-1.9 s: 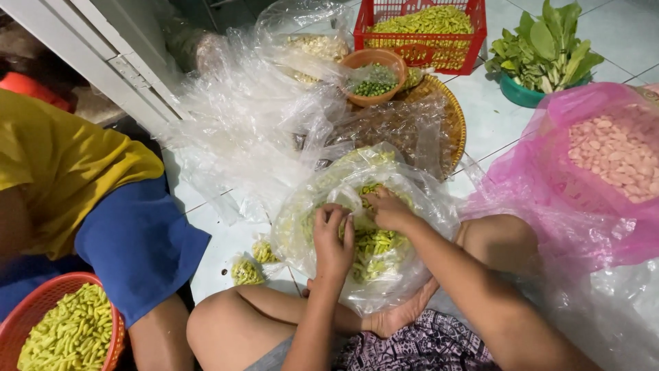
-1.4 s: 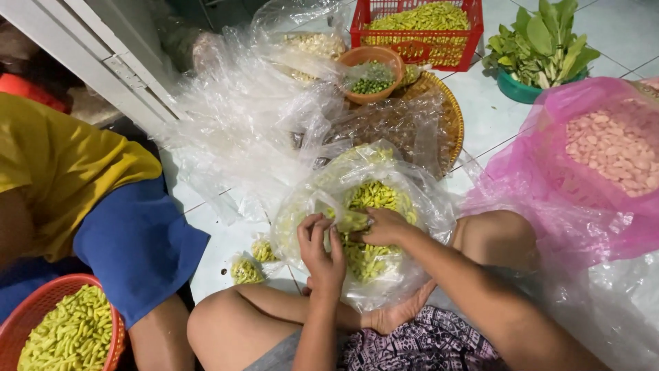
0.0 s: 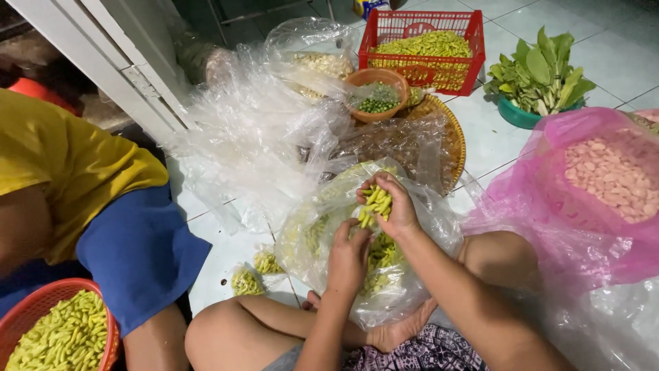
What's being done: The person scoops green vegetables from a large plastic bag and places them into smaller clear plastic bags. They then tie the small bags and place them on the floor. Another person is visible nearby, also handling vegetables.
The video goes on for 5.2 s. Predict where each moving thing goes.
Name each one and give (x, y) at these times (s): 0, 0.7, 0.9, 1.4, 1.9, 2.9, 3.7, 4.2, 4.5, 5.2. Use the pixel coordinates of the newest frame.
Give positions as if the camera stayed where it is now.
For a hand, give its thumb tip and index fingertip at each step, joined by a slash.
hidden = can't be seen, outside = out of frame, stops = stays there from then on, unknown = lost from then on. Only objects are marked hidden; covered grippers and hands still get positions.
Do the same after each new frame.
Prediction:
small clear plastic bag: (360, 231) (364, 227) (362, 215) (355, 232) (360, 227) (362, 232) (388, 292) (409, 324) (424, 319) (385, 253)
left hand: (370, 239)/(370, 235) (370, 240)/(368, 238) (364, 223)/(365, 225) (348, 236)/(350, 238) (365, 244)/(363, 243) (369, 248)/(368, 249) (402, 274)/(405, 267) (413, 329)/(427, 348) (410, 325)/(409, 349) (395, 275)/(390, 285)
right hand: (380, 177)/(374, 180) (388, 177)/(354, 196) (383, 183)/(371, 189) (376, 244)/(378, 218) (386, 202)/(372, 204) (381, 185)/(362, 200) (373, 242)/(388, 244) (430, 254)/(422, 262) (464, 244)/(452, 226) (410, 281)/(398, 270)

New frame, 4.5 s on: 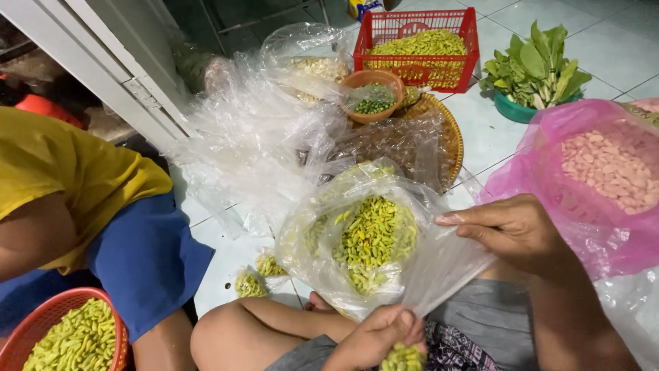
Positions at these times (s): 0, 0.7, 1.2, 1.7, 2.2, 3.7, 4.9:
small clear plastic bag: (422, 309) (385, 248) (387, 275) (399, 272) (389, 280) (382, 274) (381, 272)
left hand: (410, 316)/(410, 340) (395, 269)/(390, 279) (392, 281)/(401, 290) (396, 270)/(387, 263) (378, 279)/(379, 279) (378, 275)/(381, 260) (384, 273)/(377, 263)
right hand: (458, 235)/(446, 218) (410, 275)/(399, 265) (412, 321)/(412, 313) (400, 272)/(403, 265) (381, 265)/(379, 265) (384, 267)/(378, 255) (382, 270)/(380, 257)

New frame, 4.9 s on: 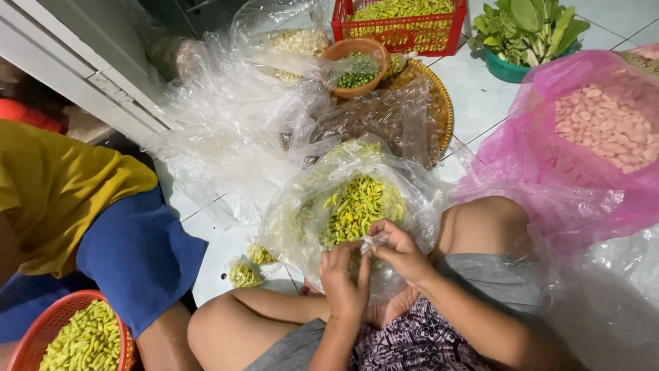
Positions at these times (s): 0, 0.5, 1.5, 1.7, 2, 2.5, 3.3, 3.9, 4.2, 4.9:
small clear plastic bag: (369, 251) (347, 270) (256, 233) (249, 209) stops
small clear plastic bag: hidden hidden (495, 220) (398, 275) (400, 266) (383, 255) (389, 262) (367, 240) (355, 237) (313, 218)
left hand: (370, 253)/(363, 244) (364, 258)/(364, 260) (288, 238)/(278, 233) (403, 278)/(397, 267) (398, 285)/(400, 289) (392, 276)/(387, 273) (394, 271)/(393, 273) (360, 259)/(362, 253) (351, 256)/(354, 251) (316, 238)/(318, 233)
right hand: (370, 249)/(367, 237) (367, 256)/(366, 263) (502, 226)/(499, 226) (393, 274)/(417, 278) (402, 246)/(400, 242) (380, 233)/(396, 242) (387, 233)/(387, 230) (376, 245)/(370, 243) (358, 221)/(350, 223) (342, 237)/(341, 215)

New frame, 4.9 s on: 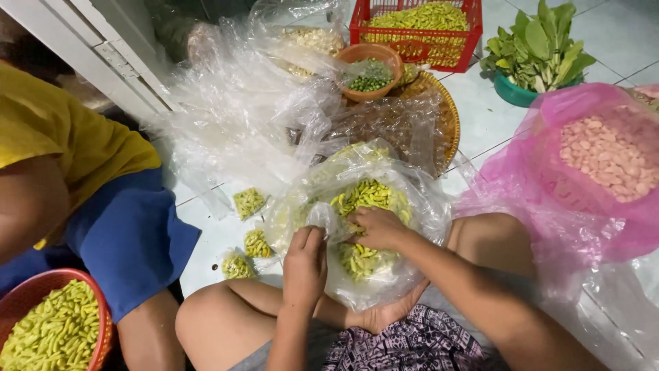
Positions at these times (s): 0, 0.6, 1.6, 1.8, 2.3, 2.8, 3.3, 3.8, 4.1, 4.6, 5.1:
small clear plastic bag: (321, 220) (326, 220) (352, 219) (353, 221) (351, 227) (350, 228) (338, 217) (334, 224) (353, 222) stops
left hand: (323, 240)/(325, 234) (331, 244)/(332, 241) (356, 243)/(371, 233) (356, 243)/(369, 234) (354, 248)/(366, 238) (348, 248)/(361, 237) (338, 234)/(349, 229) (336, 244)/(345, 233) (352, 243)/(362, 234) (359, 241)/(364, 235) (361, 241)/(364, 235)
right hand: (345, 242)/(344, 219) (353, 222)/(354, 217) (377, 170)/(365, 174) (372, 180)/(363, 175) (360, 190)/(356, 202) (365, 184)/(350, 203) (345, 240)/(353, 216) (355, 207)/(352, 206) (381, 184)/(370, 186) (381, 166)/(371, 175) (367, 179)/(362, 189)

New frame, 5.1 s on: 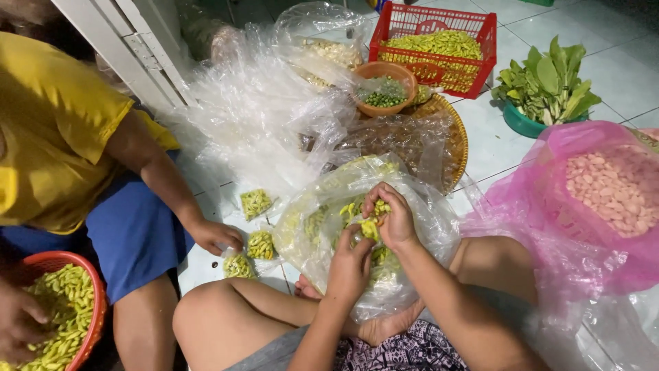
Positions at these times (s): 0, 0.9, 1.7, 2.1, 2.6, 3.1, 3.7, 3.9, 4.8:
small clear plastic bag: (364, 232) (363, 235) (362, 229) (364, 229) (366, 219) (366, 219) (367, 218) (370, 227) (397, 337)
left hand: (371, 250)/(374, 244) (365, 249)/(370, 245) (352, 230)/(355, 231) (356, 232)/(358, 234) (361, 236)/(360, 237) (369, 236)/(368, 235) (370, 234)/(369, 235) (364, 228)/(364, 229) (405, 332)/(409, 348)
right hand: (382, 189)/(375, 199) (363, 210)/(350, 207) (377, 241)/(372, 229) (380, 248)/(373, 233) (392, 194)/(379, 199) (401, 158)/(385, 166) (391, 172)/(366, 179) (371, 217)/(362, 207) (447, 256)/(425, 255)

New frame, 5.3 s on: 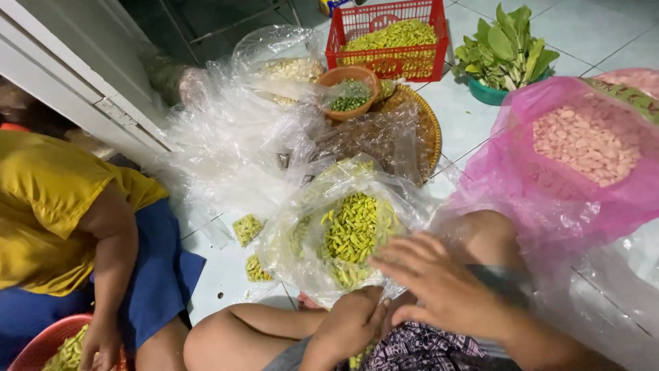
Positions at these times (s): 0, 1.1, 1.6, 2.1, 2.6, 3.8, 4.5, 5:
small clear plastic bag: (366, 345) (399, 280) (379, 271) (374, 268) (378, 264) (370, 301) (261, 285) (261, 285)
small clear plastic bag: hidden hidden hidden hidden hidden hidden (639, 297) (409, 279)
left hand: (390, 300)/(380, 318) (385, 274)/(385, 267) (375, 268)/(373, 266) (367, 262)/(373, 258) (370, 261)/(366, 255) (343, 275)/(346, 280) (237, 266)/(215, 266) (395, 285)/(401, 256)
right hand: (391, 325)/(368, 262) (398, 260)/(402, 261) (368, 253)/(377, 250) (374, 270)/(369, 256) (379, 255)/(378, 244) (383, 290)/(365, 272) (561, 238)/(564, 233) (410, 289)/(426, 292)

